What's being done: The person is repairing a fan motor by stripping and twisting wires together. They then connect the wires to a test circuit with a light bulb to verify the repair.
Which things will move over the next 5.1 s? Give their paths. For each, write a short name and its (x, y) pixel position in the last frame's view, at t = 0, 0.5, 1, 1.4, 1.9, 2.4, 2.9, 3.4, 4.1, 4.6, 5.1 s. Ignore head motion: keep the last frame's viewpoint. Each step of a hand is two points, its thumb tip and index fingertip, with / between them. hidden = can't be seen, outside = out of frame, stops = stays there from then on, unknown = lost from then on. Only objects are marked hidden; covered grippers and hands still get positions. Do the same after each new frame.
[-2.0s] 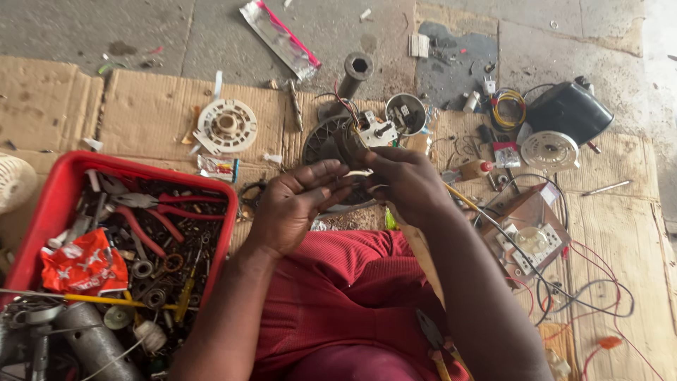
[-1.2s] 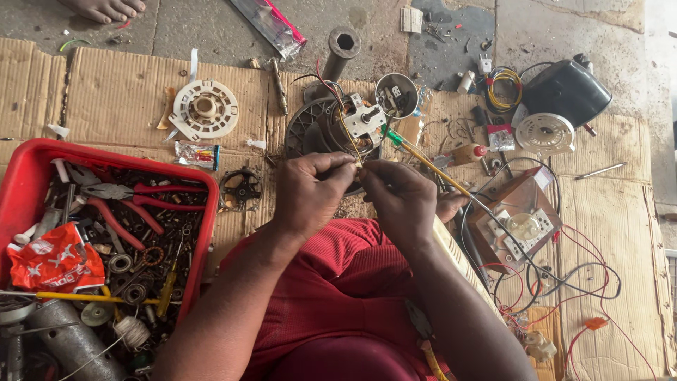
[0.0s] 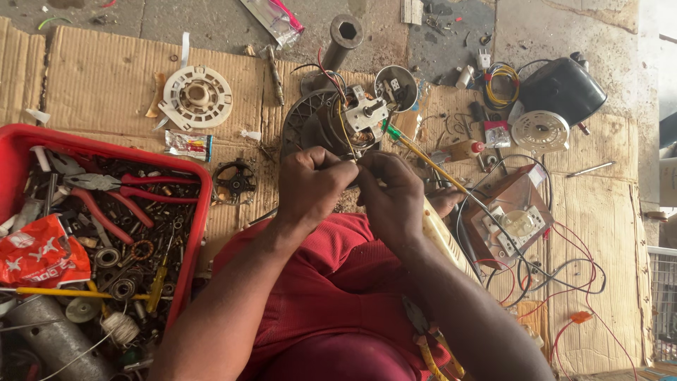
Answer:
left hand: (349, 165)/(348, 175) (343, 164)/(347, 155) (341, 168)/(346, 159) (343, 165)/(347, 158) (347, 166)/(351, 157) (343, 162)/(348, 153) (342, 162)/(348, 157) (343, 162)/(349, 155) (339, 161)/(346, 156) stops
right hand: (358, 169)/(359, 162) (362, 168)/(357, 163) (357, 170)/(351, 165) (358, 170)/(353, 164) (362, 160)/(351, 161) (370, 172)/(363, 164) (349, 169)/(347, 165) (349, 176)/(354, 162) stops

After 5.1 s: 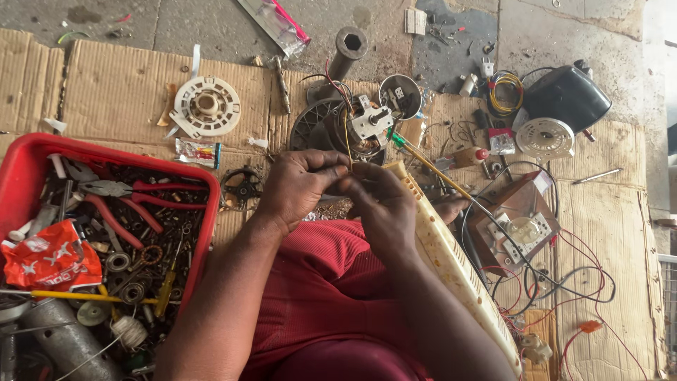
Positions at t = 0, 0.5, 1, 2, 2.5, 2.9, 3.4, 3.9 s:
cream plastic fan column: (455, 262) (452, 244) (416, 255) (437, 255) stops
left hand: (342, 170)/(348, 162) (295, 160)/(299, 145) (316, 162)/(316, 153) (295, 211)/(299, 206) (250, 179)/(262, 193) (296, 134)/(292, 126) (335, 99)/(326, 77) (316, 104)/(319, 115)
right hand: (352, 183)/(356, 170) (393, 156)/(385, 161) (422, 134)/(409, 161) (318, 197)/(308, 197) (331, 216)/(327, 221) (356, 248)/(351, 243) (360, 259)/(355, 253) (365, 256)/(359, 250)

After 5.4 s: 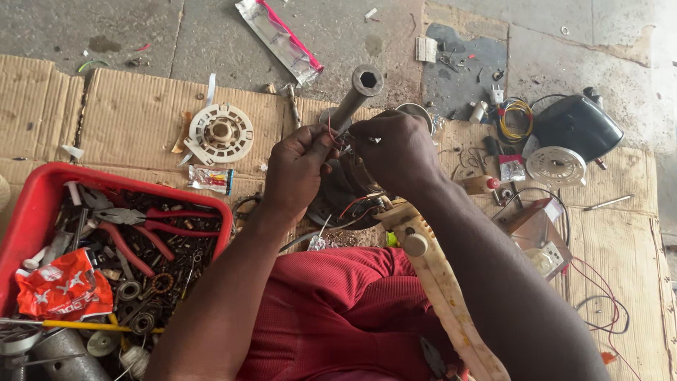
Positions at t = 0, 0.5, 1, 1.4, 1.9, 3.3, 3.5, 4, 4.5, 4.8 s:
fan motor with metal bracket: (360, 169) (360, 169) (360, 169) (360, 169) (355, 158) (367, 152) stops
red, white and black lead wires: (358, 204) (358, 204) (358, 204) (358, 204) (358, 204) (358, 204) (358, 204) (358, 204) (350, 186) (350, 187)
left hand: (329, 137)/(338, 136) (348, 128)/(348, 127) (301, 138)/(290, 138) (365, 170)/(359, 140) (318, 181)/(319, 170) (344, 261)/(350, 249) (356, 247)/(381, 235) (359, 242)/(371, 235) (317, 218)/(320, 210) (316, 210)/(323, 196)
right hand: (358, 142)/(352, 133) (356, 142)/(359, 132) (372, 139)/(372, 131) (377, 142)/(371, 134) (389, 156)/(392, 134) (365, 237)/(358, 235) (368, 249)/(368, 242) (397, 234)/(391, 231) (348, 172)/(331, 172) (339, 162)/(334, 161)

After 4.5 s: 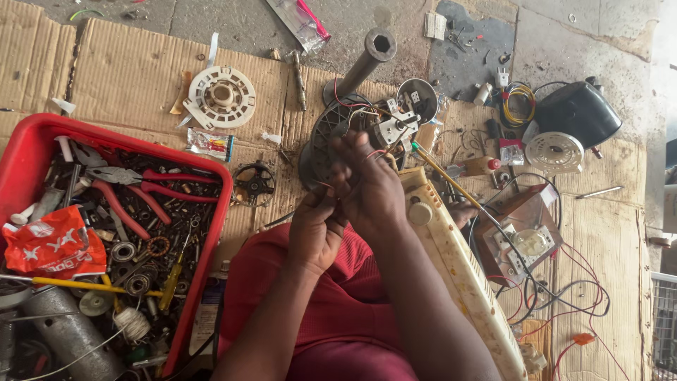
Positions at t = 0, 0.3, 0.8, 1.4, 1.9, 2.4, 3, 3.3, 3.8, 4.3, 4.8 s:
left hand: (332, 190)/(334, 183) (334, 181)/(341, 167) (356, 171)/(359, 166) (362, 165)/(369, 159) stops
right hand: (370, 144)/(351, 143) (365, 131)/(359, 131) (380, 168)/(378, 160) (379, 170)/(372, 165) (377, 169)/(370, 164) (379, 169)/(372, 168) (382, 170)/(376, 168) (391, 178)/(384, 171) (387, 163)/(366, 162) (382, 169)/(370, 173) (383, 174)/(372, 181)

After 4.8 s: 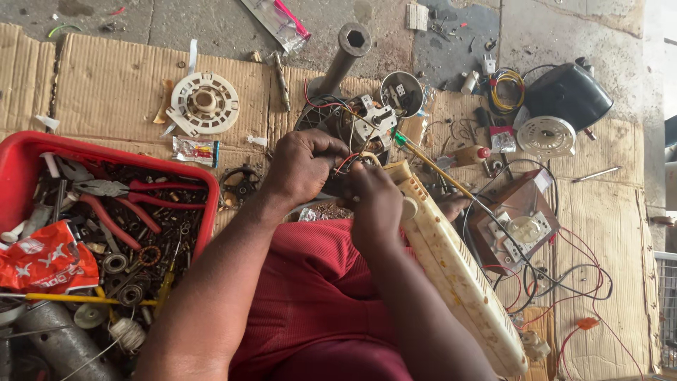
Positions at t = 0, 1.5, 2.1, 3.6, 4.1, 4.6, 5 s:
left hand: (339, 159)/(346, 153) (332, 156)/(338, 149) (311, 195)/(307, 196) (310, 211)/(318, 214) (306, 215)/(313, 219) (292, 161)/(291, 156) (306, 94)/(307, 84)
right hand: (360, 168)/(351, 176) (349, 169)/(350, 166) (376, 150)/(367, 156) (328, 199)/(322, 197) (339, 182)/(329, 194) (329, 196)/(323, 200) (338, 217)/(336, 211)

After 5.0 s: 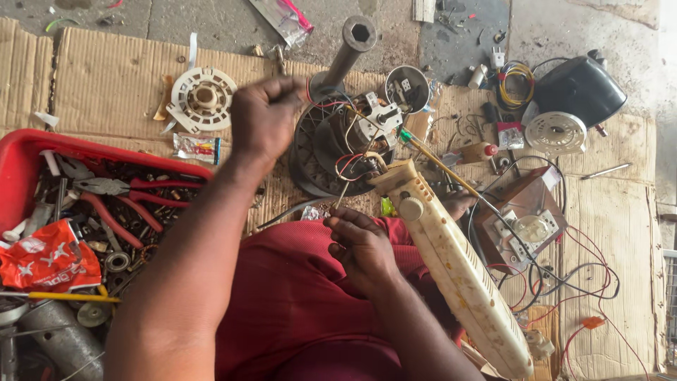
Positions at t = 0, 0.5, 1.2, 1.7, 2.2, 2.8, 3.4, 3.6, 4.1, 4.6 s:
bunch of thin coloured motor wires: (334, 104) (337, 102) (339, 103) (353, 107) (353, 111) (343, 109) stops
left hand: (306, 93)/(308, 82) (322, 148)/(328, 138) (323, 117)/(324, 114) (356, 76)/(352, 63) (355, 131)/(351, 117) (338, 169)/(339, 165) (345, 171)/(347, 171) stops
right hand: (339, 219)/(337, 212) (335, 218)/(333, 207) (315, 197)/(313, 179) (319, 213)/(314, 199) (323, 214)/(319, 201) (322, 211)/(320, 206) (352, 193)/(351, 184) (354, 190)/(353, 182) (317, 214)/(320, 203) (357, 187)/(356, 181)

